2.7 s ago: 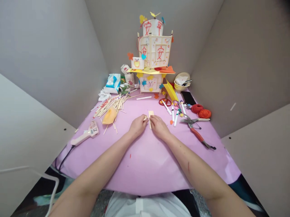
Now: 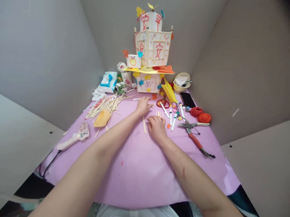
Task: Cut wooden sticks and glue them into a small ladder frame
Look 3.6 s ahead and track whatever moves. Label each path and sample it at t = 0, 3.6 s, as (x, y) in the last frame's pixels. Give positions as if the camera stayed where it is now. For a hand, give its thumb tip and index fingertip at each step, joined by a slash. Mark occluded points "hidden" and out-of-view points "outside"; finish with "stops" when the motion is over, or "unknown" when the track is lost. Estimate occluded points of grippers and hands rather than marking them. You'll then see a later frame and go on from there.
orange melon slice: (102, 118) outside
left hand: (152, 105)/(151, 101) outside/(117, 201)
right hand: (150, 123)/(147, 122) outside

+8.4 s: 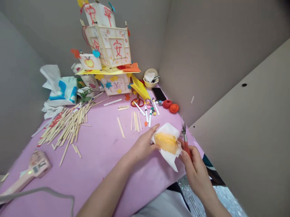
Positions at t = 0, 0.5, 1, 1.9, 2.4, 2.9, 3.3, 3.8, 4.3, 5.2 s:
orange melon slice: (166, 142) (180, 127) (178, 129) stops
white tissue sheet: (168, 145) (179, 129) (177, 131) stops
red-handled pruning shears: (185, 139) (187, 137) (167, 150) (155, 95) (153, 99) stops
left hand: (159, 148)/(158, 125) (172, 126)/(179, 114) (149, 122)/(150, 122) (110, 138)/(111, 144) (108, 137)/(111, 135) (120, 130)/(121, 124) (119, 130)/(121, 125) (121, 138)/(123, 132) (119, 142)/(121, 140) (119, 140)/(119, 135)
right hand: (182, 151)/(180, 148) (181, 144)/(182, 141) (162, 168)/(159, 164) (141, 99)/(144, 98) (136, 109)/(138, 106) (122, 133)/(121, 130) (128, 131)/(125, 130) (123, 140)/(121, 140) (125, 143)/(124, 143) (128, 133)/(127, 131)

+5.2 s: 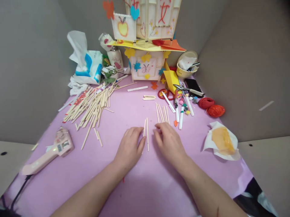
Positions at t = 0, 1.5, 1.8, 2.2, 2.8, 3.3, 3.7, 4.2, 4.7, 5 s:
bunch of long wooden sticks: (162, 114) (144, 129) (143, 132) (144, 132) (147, 134) (147, 132) (147, 133) (148, 134) (149, 135) (147, 133)
left hand: (145, 137)/(145, 130) (150, 135)/(156, 132) (149, 136)/(154, 132) (149, 135)/(151, 131) (154, 140)/(156, 138) (152, 137)/(156, 134) (154, 139)/(157, 136) (153, 138)/(155, 139) (155, 139)/(157, 141) (153, 138)/(155, 138)
right hand: (157, 131)/(155, 127) (145, 136)/(140, 141) (145, 143)/(140, 135) (151, 143)/(147, 126) (137, 140)/(131, 147) (137, 138)/(127, 141) (140, 139)/(131, 137) (144, 143)/(132, 121) (148, 143)/(134, 131) (146, 146)/(136, 118)

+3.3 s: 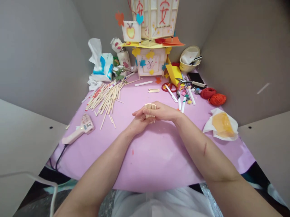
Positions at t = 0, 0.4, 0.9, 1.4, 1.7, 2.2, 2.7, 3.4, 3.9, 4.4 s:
right hand: (141, 112)/(135, 116) (144, 112)/(137, 113) (147, 114)/(138, 98) (150, 116)/(139, 106) (148, 117)/(141, 96) (144, 112)/(138, 116) (144, 112)/(139, 116) (164, 98)/(157, 97) (162, 99)/(161, 99) (183, 90)/(183, 91)

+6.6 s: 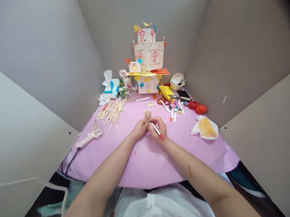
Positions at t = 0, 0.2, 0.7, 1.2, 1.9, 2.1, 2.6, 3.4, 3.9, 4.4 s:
bunch of long wooden sticks: (148, 117) (148, 119) (148, 119) (148, 119) (148, 120) (148, 119) (149, 119) (144, 119) (145, 123) (144, 122)
red-capped pen: (156, 129) (163, 121) (153, 107) (152, 108) (157, 108) (157, 108) (174, 124) (167, 130) (162, 127) (165, 126)
left hand: (152, 124)/(154, 124) (152, 122)/(155, 122) (153, 122)/(156, 123) (154, 120)/(155, 114) (154, 120)/(156, 122) (154, 120)/(156, 122) (154, 120)/(158, 121) (147, 117)/(150, 117) (148, 120)/(151, 120) (148, 120)/(150, 120)
right hand: (151, 125)/(150, 121) (157, 115)/(156, 111) (145, 115)/(147, 111) (144, 115)/(146, 112) (146, 114)/(150, 110) (146, 114)/(149, 110) (168, 117)/(161, 119) (157, 129)/(154, 127) (153, 127)/(153, 126) (156, 127)/(156, 126)

